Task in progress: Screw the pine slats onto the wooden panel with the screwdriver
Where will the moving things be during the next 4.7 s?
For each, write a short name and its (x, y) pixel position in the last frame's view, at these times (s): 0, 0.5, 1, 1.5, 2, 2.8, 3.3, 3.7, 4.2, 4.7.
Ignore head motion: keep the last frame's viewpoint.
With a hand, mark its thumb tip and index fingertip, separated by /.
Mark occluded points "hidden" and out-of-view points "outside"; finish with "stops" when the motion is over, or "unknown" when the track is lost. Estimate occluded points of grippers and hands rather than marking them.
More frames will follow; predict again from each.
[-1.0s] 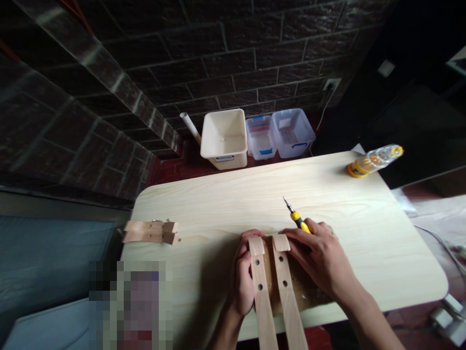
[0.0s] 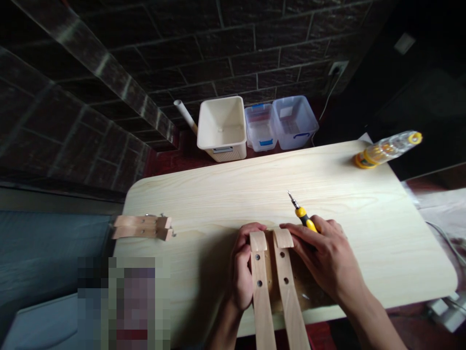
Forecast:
yellow and black screwdriver: (303, 215) (303, 217) (303, 217) (383, 196) (376, 204) (375, 195) (315, 210) (305, 209) stops
curved pine slat: (288, 287) (288, 288) (288, 288) (290, 294) (290, 294) (396, 306) (304, 303) (297, 299) stops
left hand: (248, 244)/(262, 235) (248, 243)/(263, 237) (247, 244)/(264, 240) (256, 248)/(263, 234) (275, 258)/(271, 232) (272, 255)/(274, 236) (273, 255)/(275, 238) (272, 255)/(273, 238) (273, 254)/(273, 236) (260, 248)/(271, 236)
right hand: (290, 238)/(282, 224) (292, 240)/(282, 226) (291, 240)/(282, 226) (379, 212)/(355, 215) (340, 227)/(330, 219) (362, 215)/(349, 223) (299, 243)/(297, 244) (293, 245)/(287, 238) (298, 243)/(283, 234) (297, 241)/(283, 232)

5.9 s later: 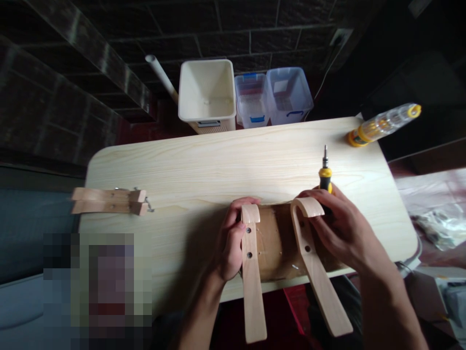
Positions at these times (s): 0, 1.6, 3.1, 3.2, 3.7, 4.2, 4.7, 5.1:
yellow and black screwdriver: (325, 177) (303, 183) (341, 174) (353, 174) (317, 183) (306, 185) stops
curved pine slat: (313, 264) (290, 268) stops
right hand: (310, 210)/(298, 199) (293, 217)/(278, 204) (315, 210)/(309, 180) (325, 204)/(318, 179) (296, 217)/(288, 196) (291, 216)/(284, 208) stops

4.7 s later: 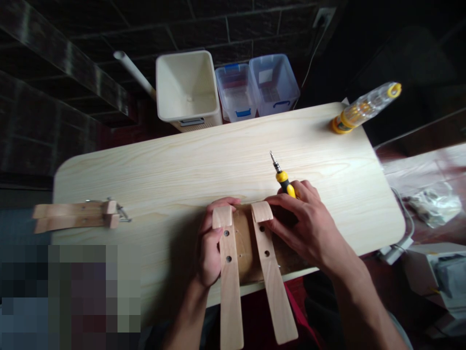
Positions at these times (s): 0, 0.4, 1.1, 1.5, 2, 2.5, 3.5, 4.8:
yellow and black screwdriver: (283, 180) (284, 180) (302, 176) (369, 157) (369, 153) (376, 152) (367, 153) (376, 151)
pair of curved pine slats: (76, 216) (76, 216) (76, 216) (76, 216) (76, 216) (76, 222) (73, 223) (4, 264)
left hand: (221, 225)/(231, 212) (221, 226)/(231, 211) (221, 226)/(232, 212) (210, 224)/(225, 210) (91, 248)/(97, 238) (48, 251)/(62, 232) (63, 241)/(83, 227) (76, 192)/(88, 186)
right hand: (268, 215)/(263, 208) (268, 216)/(263, 208) (289, 212)/(276, 200) (338, 183)/(324, 174) (340, 179)/(325, 170) (341, 180)/(328, 170) (336, 179)/(323, 169) (344, 176)/(330, 166)

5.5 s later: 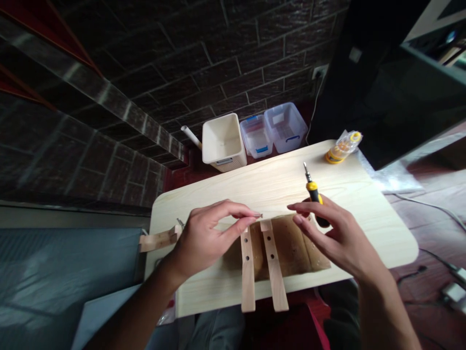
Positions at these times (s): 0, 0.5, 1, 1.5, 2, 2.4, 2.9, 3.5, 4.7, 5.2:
yellow and black screwdriver: (313, 192) (334, 192) (335, 193) (354, 181) (325, 187) (291, 201) (287, 203) (285, 205) (289, 208) (282, 210)
metal screw: (258, 216) (295, 220) (295, 219) (310, 200) (294, 209) (274, 228) (271, 230) hidden hidden hidden
left hand: (251, 219)/(252, 217) (287, 225)/(288, 220) (285, 230)/(286, 220) (247, 273)/(259, 267) (256, 269)/(265, 258) (243, 260)/(246, 249) (266, 246)/(264, 235) (270, 246)/(268, 233) stops
right hand: (297, 220)/(289, 211) (304, 226)/(302, 219) (304, 225)/(300, 218) (318, 205)/(314, 198) (301, 214)/(299, 212) (280, 227)/(279, 228) (276, 229)/(275, 231) (277, 228)/(275, 229) (285, 235)/(278, 232) (273, 237)/(270, 237)

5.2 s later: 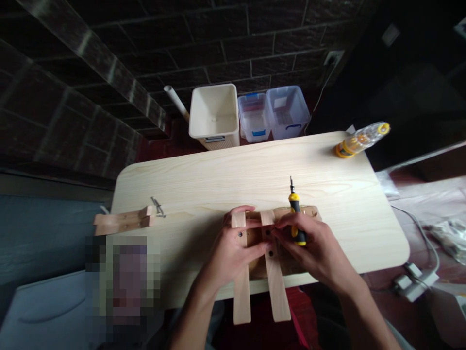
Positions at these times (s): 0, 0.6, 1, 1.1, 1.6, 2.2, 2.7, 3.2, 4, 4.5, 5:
yellow and black screwdriver: (295, 203) (295, 215) (294, 216) (293, 215) (293, 214) (299, 212) (300, 211) (296, 206) (294, 203) stops
left hand: (270, 243)/(269, 224) (271, 244)/(269, 224) (270, 245)/(269, 223) (270, 245)/(269, 223) (266, 231)/(269, 224) (268, 230)/(270, 226) (265, 230)/(270, 228) (266, 231)/(270, 228) (267, 231)/(270, 227) (268, 231)/(271, 227) (270, 240)/(272, 225)
right hand: (281, 234)/(278, 234) (279, 243)/(271, 241) (278, 242)/(270, 241) (277, 242)/(270, 240) (276, 240)/(270, 239) (277, 244)/(276, 240) (277, 242)/(274, 240) (276, 237)/(273, 237) (275, 235)/(280, 235) stops

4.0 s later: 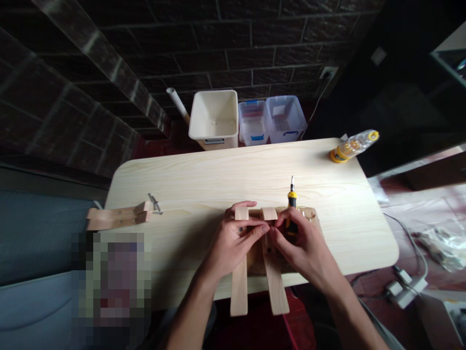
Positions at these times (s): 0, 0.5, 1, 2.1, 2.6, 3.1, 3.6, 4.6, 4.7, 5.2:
yellow and black screwdriver: (292, 199) (293, 199) (293, 199) (331, 209) (320, 222) (293, 225) (292, 234) (279, 233) (276, 234) (275, 234)
left hand: (265, 226)/(268, 224) (267, 227)/(269, 223) (268, 235)/(270, 222) stops
right hand: (273, 230)/(278, 230) (274, 228)/(277, 227) (273, 228)/(277, 227) (314, 216)/(317, 205) (300, 220)/(305, 221) (281, 232)/(285, 227) (280, 241)/(284, 233) (275, 240)/(268, 215) (275, 243)/(261, 217) (279, 245)/(264, 215)

